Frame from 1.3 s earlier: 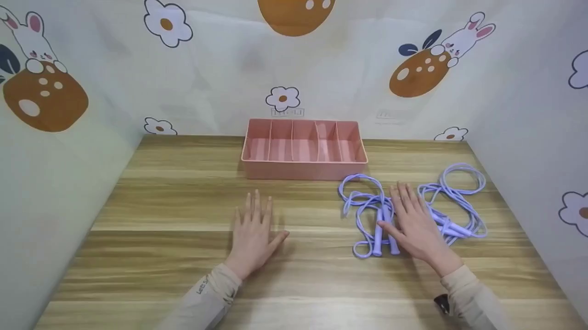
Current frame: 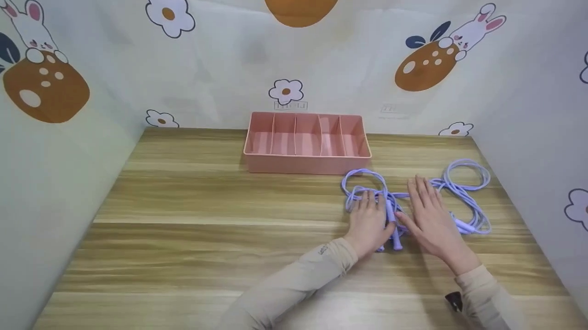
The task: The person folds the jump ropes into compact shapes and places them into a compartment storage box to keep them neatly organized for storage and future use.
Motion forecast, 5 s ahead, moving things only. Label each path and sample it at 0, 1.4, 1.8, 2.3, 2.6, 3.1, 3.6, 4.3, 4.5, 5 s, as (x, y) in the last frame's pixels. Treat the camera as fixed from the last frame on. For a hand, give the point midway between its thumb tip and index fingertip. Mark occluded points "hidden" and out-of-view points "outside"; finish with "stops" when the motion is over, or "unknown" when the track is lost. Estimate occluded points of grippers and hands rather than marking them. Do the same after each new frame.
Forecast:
lavender jump rope: (388, 211) (385, 203) (385, 203) (378, 201) (369, 194) (367, 183) (359, 178) (355, 164) (354, 159) (338, 145)
left hand: (384, 211) (389, 226) (384, 222) (361, 216) (351, 211) (352, 197) (345, 188) (348, 172) (347, 166) (334, 153)
right hand: (399, 200) (401, 195) (398, 192) (400, 189) (400, 186) (394, 163) (386, 158) (366, 157) (356, 166) (346, 185)

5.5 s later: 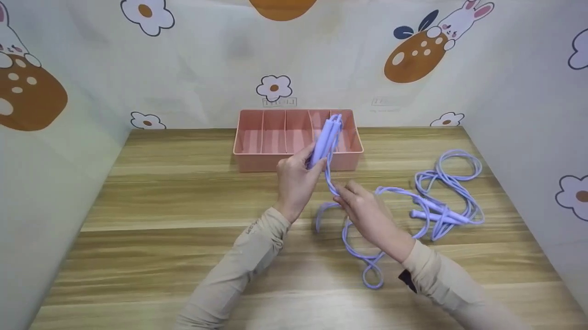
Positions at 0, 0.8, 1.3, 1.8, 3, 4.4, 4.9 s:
lavender jump rope: (325, 143) (339, 178) (354, 193) (355, 193) (299, 139) (326, 173) (341, 194)
left hand: (319, 152) (328, 177) (335, 192) (336, 191) (293, 146) (309, 174) (323, 192)
right hand: (330, 194) (340, 189) (343, 182) (347, 172) (319, 204) (334, 194) (340, 187)

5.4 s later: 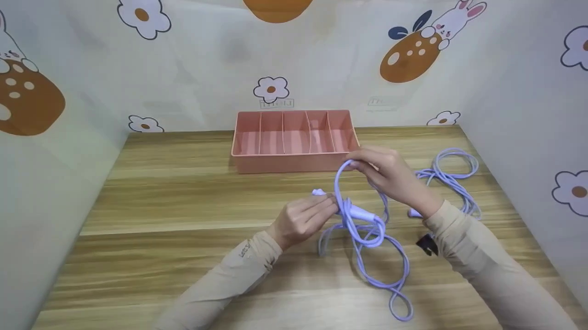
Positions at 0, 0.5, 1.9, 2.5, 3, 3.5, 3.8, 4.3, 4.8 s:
lavender jump rope: (353, 213) (350, 197) (300, 142) (309, 159) (332, 197) (350, 221) (355, 223) (340, 186) (328, 149)
left hand: (333, 208) (332, 194) (286, 151) (297, 164) (320, 195) (334, 217) (338, 220) (324, 191) (316, 158)
right hand: (343, 166) (333, 166) (319, 217) (329, 218) (340, 184) (349, 165) (344, 168) (332, 174) (323, 177)

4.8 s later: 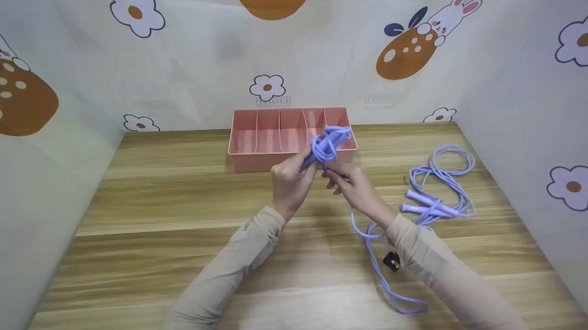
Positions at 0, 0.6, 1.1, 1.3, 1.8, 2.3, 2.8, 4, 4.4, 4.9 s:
lavender jump rope: (325, 147) (301, 129) (279, 120) (268, 116) (264, 120) (296, 140) (327, 176) (358, 214) (336, 169) (318, 145)
left hand: (313, 156) (289, 139) (270, 131) (262, 128) (257, 132) (278, 149) (309, 178) (335, 206) (317, 170) (300, 153)
right hand: (320, 175) (311, 196) (305, 220) (315, 213) (329, 211) (328, 210) (336, 191) (357, 153) (346, 167) (329, 174)

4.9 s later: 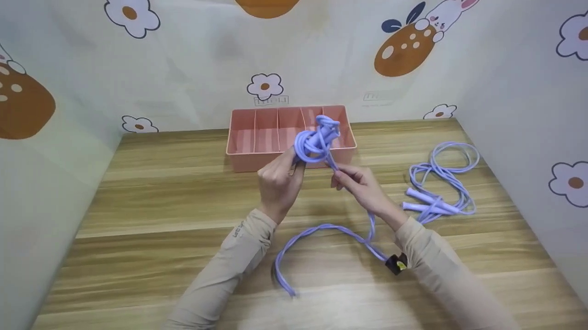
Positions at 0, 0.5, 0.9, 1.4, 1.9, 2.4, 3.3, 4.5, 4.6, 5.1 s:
lavender jump rope: (315, 144) (292, 127) (277, 122) (273, 129) (302, 153) (337, 195) (347, 234) (340, 210) (332, 198) (314, 172)
left hand: (297, 153) (278, 138) (263, 135) (259, 143) (282, 162) (318, 193) (328, 231) (315, 211) (311, 204) (303, 183)
right hand: (327, 173) (313, 200) (318, 215) (332, 221) (334, 213) (344, 175) (362, 153) (343, 188) (342, 194) (327, 211)

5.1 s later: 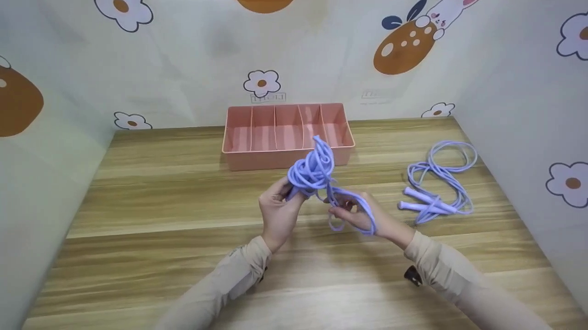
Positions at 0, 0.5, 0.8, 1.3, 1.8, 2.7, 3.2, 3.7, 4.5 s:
lavender jump rope: (312, 171) (300, 160) (292, 157) (286, 152) (294, 154) (342, 197) (350, 210) (314, 163) (289, 156)
left hand: (301, 183) (295, 173) (286, 167) (279, 165) (283, 167) (317, 209) (329, 212) (304, 181) (288, 170)
right hand: (326, 212) (315, 210) (329, 201) (332, 195) (326, 187) (335, 182) (344, 165) (353, 173) (356, 178)

